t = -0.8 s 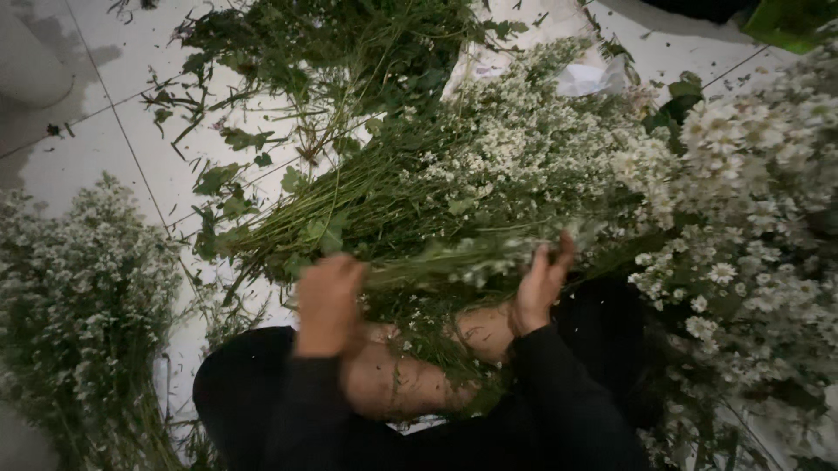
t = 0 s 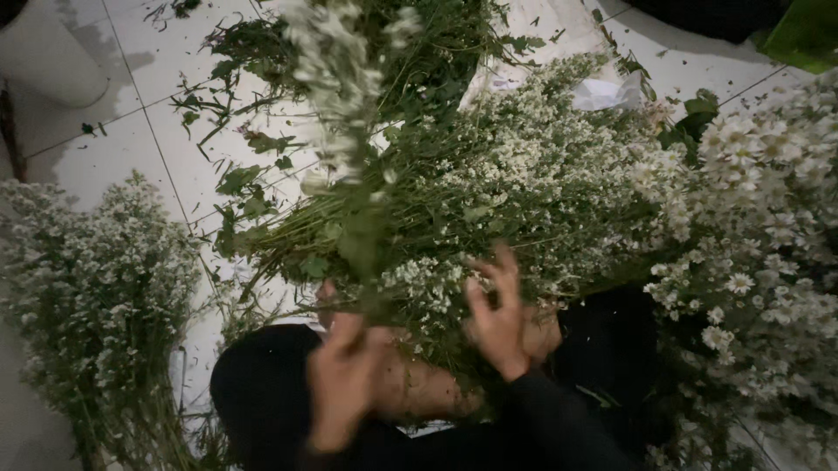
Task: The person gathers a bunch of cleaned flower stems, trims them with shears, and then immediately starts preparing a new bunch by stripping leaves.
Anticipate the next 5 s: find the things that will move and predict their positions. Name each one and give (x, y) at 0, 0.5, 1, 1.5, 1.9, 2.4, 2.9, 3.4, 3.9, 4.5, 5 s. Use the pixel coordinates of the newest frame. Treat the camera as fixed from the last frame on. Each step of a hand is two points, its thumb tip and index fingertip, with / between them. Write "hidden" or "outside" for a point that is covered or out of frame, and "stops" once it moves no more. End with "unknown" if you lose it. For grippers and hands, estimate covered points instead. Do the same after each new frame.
white aster flower stem: (356, 170) (389, 183) (348, 210) (322, 241) (298, 253) (277, 257) (137, 268) (185, 233) (300, 191) (374, 185) (178, 182)
left hand: (380, 333)/(371, 309) (425, 278)/(418, 252) (397, 248)/(414, 274) (355, 254)/(380, 262) (313, 252)/(322, 261) (307, 267)/(285, 263) (160, 269)/(167, 261) (227, 235)/(231, 250) (384, 286)/(391, 267) (389, 302)/(406, 322) (292, 315)/(303, 313)
right hand: (471, 280)/(492, 248) (445, 311)/(444, 324) (407, 286)/(404, 305) (411, 341)/(402, 338) (429, 370)/(431, 374) (427, 380)/(425, 404) (481, 416)/(489, 412) (475, 252)/(549, 242) (409, 324)/(398, 316) (397, 364)/(398, 355) (414, 352)/(401, 356)

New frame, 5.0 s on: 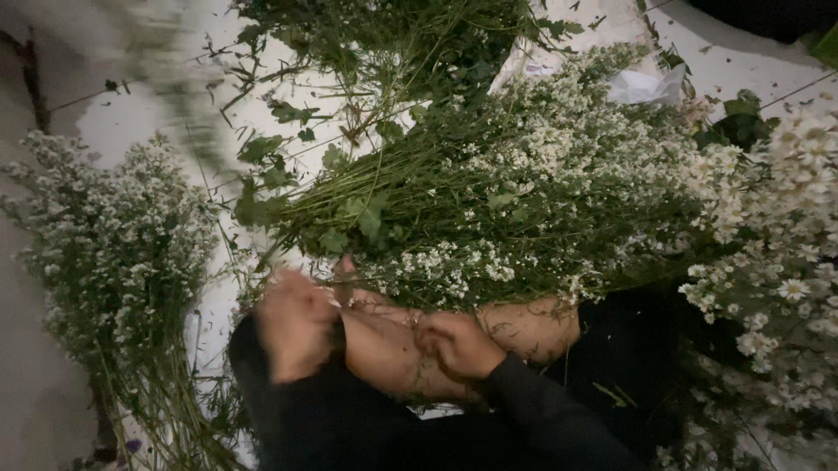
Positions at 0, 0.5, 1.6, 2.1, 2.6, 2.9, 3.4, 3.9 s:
white aster flower stem: (204, 147) (118, 299) hidden hidden hidden hidden hidden hidden
white aster flower stem: (448, 275) (448, 275) (323, 154) (337, 222) (352, 223) (343, 230) (337, 231) (316, 222)
left hand: (310, 290)/(320, 289) (148, 412)/(123, 424) (378, 223)/(357, 205) (402, 217)/(413, 219) (403, 229)/(411, 252) (410, 233)/(407, 264) (411, 231)/(395, 274) (385, 217)/(397, 238)
right hand: (430, 335)/(417, 338) (413, 317)/(405, 287) (430, 294)/(433, 267) (446, 284)/(436, 283) (427, 265)/(415, 260) (427, 262)/(412, 266) (432, 286)/(427, 286) (454, 272)/(440, 254)

